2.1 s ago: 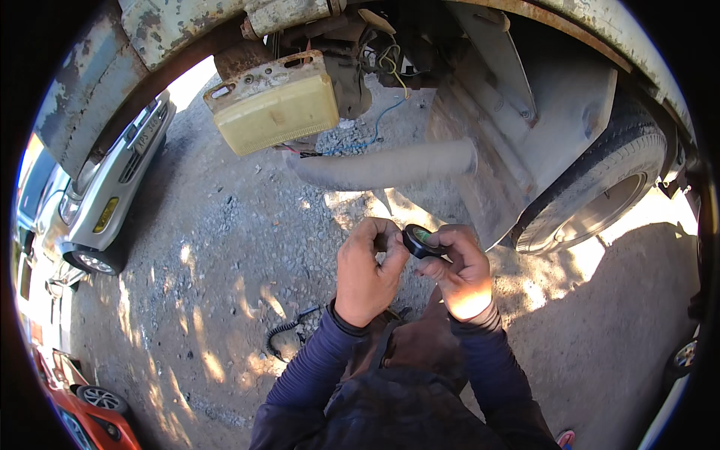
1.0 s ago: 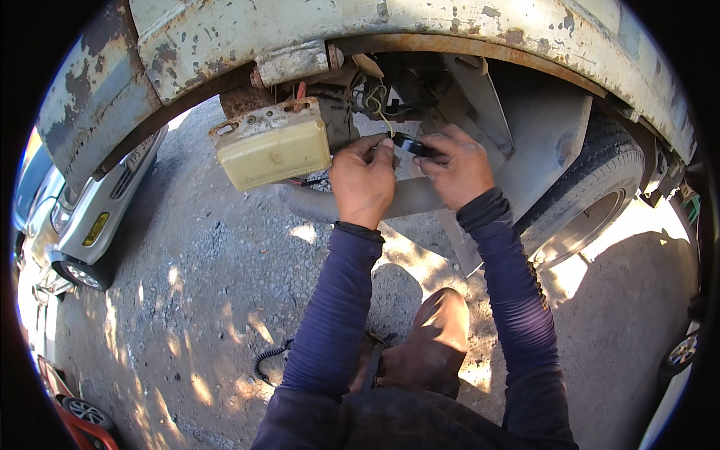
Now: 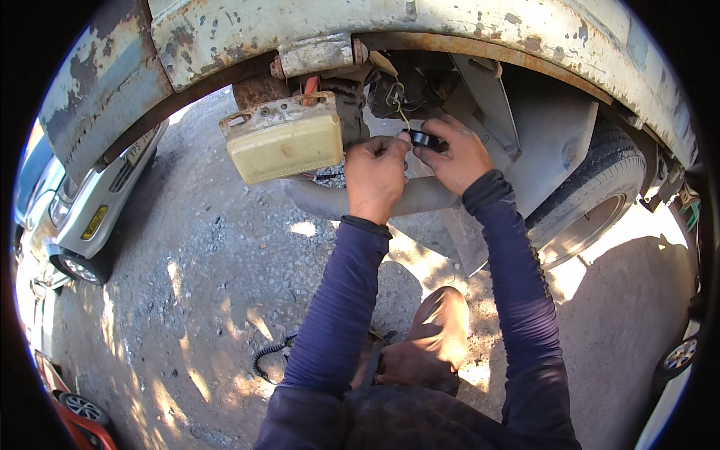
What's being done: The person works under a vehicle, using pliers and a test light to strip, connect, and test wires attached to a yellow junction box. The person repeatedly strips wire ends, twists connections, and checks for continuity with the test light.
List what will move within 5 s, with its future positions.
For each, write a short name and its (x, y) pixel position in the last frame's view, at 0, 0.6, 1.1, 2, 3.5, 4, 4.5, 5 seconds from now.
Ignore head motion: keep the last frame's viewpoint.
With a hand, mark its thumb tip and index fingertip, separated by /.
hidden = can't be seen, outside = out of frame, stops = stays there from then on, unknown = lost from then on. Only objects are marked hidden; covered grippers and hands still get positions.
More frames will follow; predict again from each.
roll of black electrical tape: (425, 139) (435, 132) (481, 124) (496, 139) (403, 137) (446, 126) (391, 109) (382, 115)
left hand: (403, 134)/(407, 149) (412, 125)/(416, 142) (427, 120)/(425, 129) (457, 148)/(457, 144) (429, 140)/(424, 147) (417, 135)/(413, 139) (405, 113)/(419, 144) (393, 112)/(416, 135)
right hand: (423, 150)/(423, 126) (431, 144)/(432, 117) (470, 131)/(466, 102) (487, 149)/(490, 126) (441, 140)/(433, 112) (436, 134)/(442, 115) (433, 120)/(423, 110) (405, 109)/(401, 114)

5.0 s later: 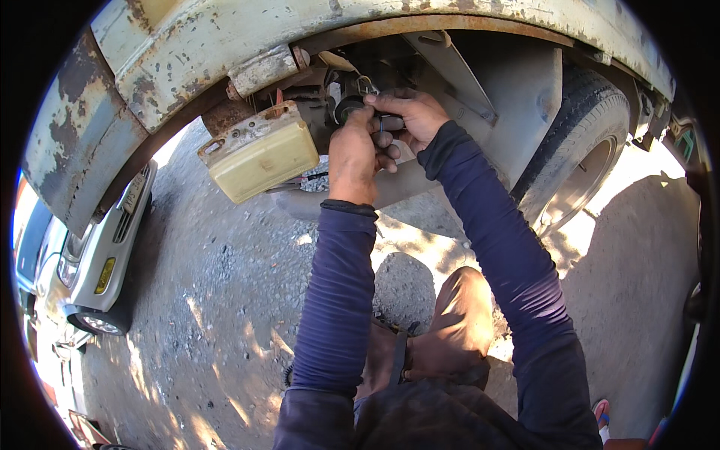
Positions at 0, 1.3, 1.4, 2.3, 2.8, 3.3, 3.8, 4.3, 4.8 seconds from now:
roll of black electrical tape: (351, 111) (411, 122) (413, 122) (433, 94) (452, 102) (424, 141) hidden hidden hidden
left hand: (360, 106)/(388, 122) (385, 127)/(387, 140) (387, 130)/(386, 142) (401, 108)/(407, 131) (414, 95)/(394, 97) (405, 95)/(400, 105) (415, 200)/(397, 166) (329, 445)/(332, 433) (246, 308)/(257, 295)
right hand: (372, 101)/(370, 106) (408, 133)/(400, 108) (411, 134)/(403, 109) (435, 99)/(425, 75) (441, 111)/(442, 89) (428, 126)/(432, 124) (403, 308)/(406, 301) (394, 334)/(399, 332) (384, 345)/(393, 336)

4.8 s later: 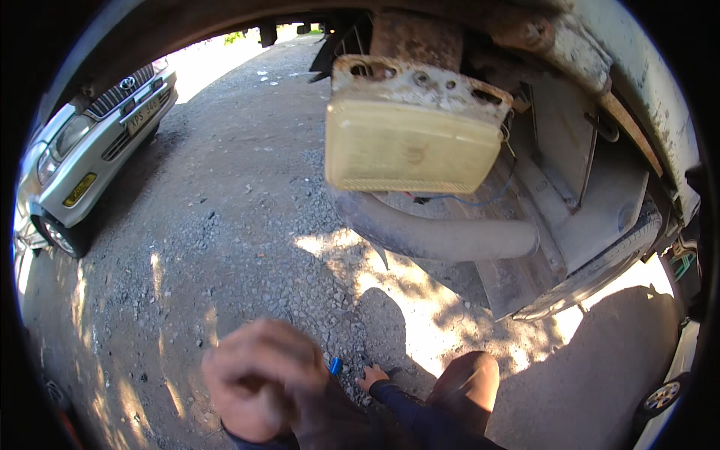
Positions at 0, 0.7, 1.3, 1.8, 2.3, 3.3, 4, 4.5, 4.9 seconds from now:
pliers with yellow and black handles: hidden (378, 373) (378, 373) (378, 373) (375, 370) (379, 367) (437, 370) (471, 395) (491, 399)
short piece of thin black wire: hidden hidden hidden hidden hidden (225, 428) (305, 336) (339, 337) (378, 337)
left hand: (304, 373)/(319, 349) (332, 129)/(367, 127) (302, 161)/(315, 142) (266, 202)/(275, 175) (256, 242)/(261, 218) (237, 423)/(236, 421) (304, 339)/(306, 337) (448, 324)/(453, 318) (467, 321)/(465, 319)
right hand: (354, 380)/(365, 372) (428, 335)/(429, 330) (385, 385)/(389, 382) (329, 380)/(330, 376) (379, 377)/(381, 374) (380, 379)/(391, 365) (439, 379)/(450, 373) (460, 425)/(470, 412) (474, 419)/(488, 404)

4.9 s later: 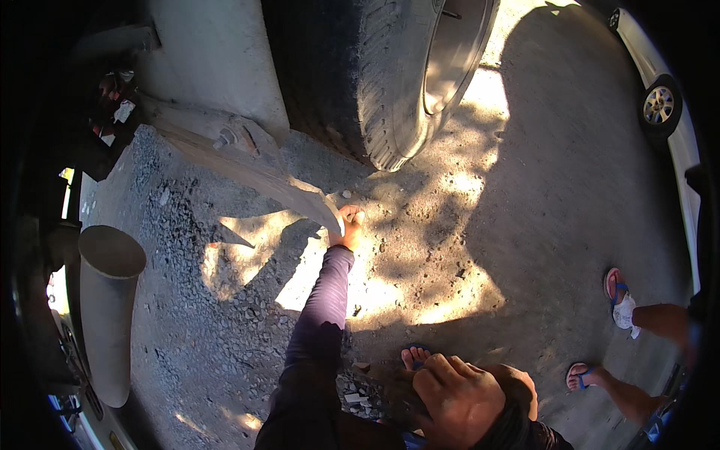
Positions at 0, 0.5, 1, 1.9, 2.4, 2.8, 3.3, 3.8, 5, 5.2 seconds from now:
pliers with yellow and black handles: (403, 385) (325, 361) (307, 384) (213, 422) (137, 390) (119, 390) (117, 392) (116, 393) (118, 392) (115, 398)
short piece of thin black wire: (259, 372) (255, 367) (243, 415) (101, 432) (92, 417) (89, 418) (85, 417) (87, 413) (84, 417) (87, 421)
left hand: (361, 212)/(360, 211) (261, 371)/(254, 358) (259, 423)/(232, 399) (105, 440)/(95, 422) (94, 415)/(84, 412) (91, 419)/(81, 414) (88, 421)/(79, 413) (90, 418)/(86, 412) (91, 426)/(84, 416) (90, 430)/(86, 415)
right hand: (412, 401)/(419, 370) (335, 387)/(336, 363) (312, 407)/(328, 396) outside/(233, 431) (165, 420)/(146, 402) (141, 415)/(125, 397) (132, 420)/(120, 394) (135, 435)/(143, 405) (144, 426)/(125, 400) (135, 424)/(116, 405)

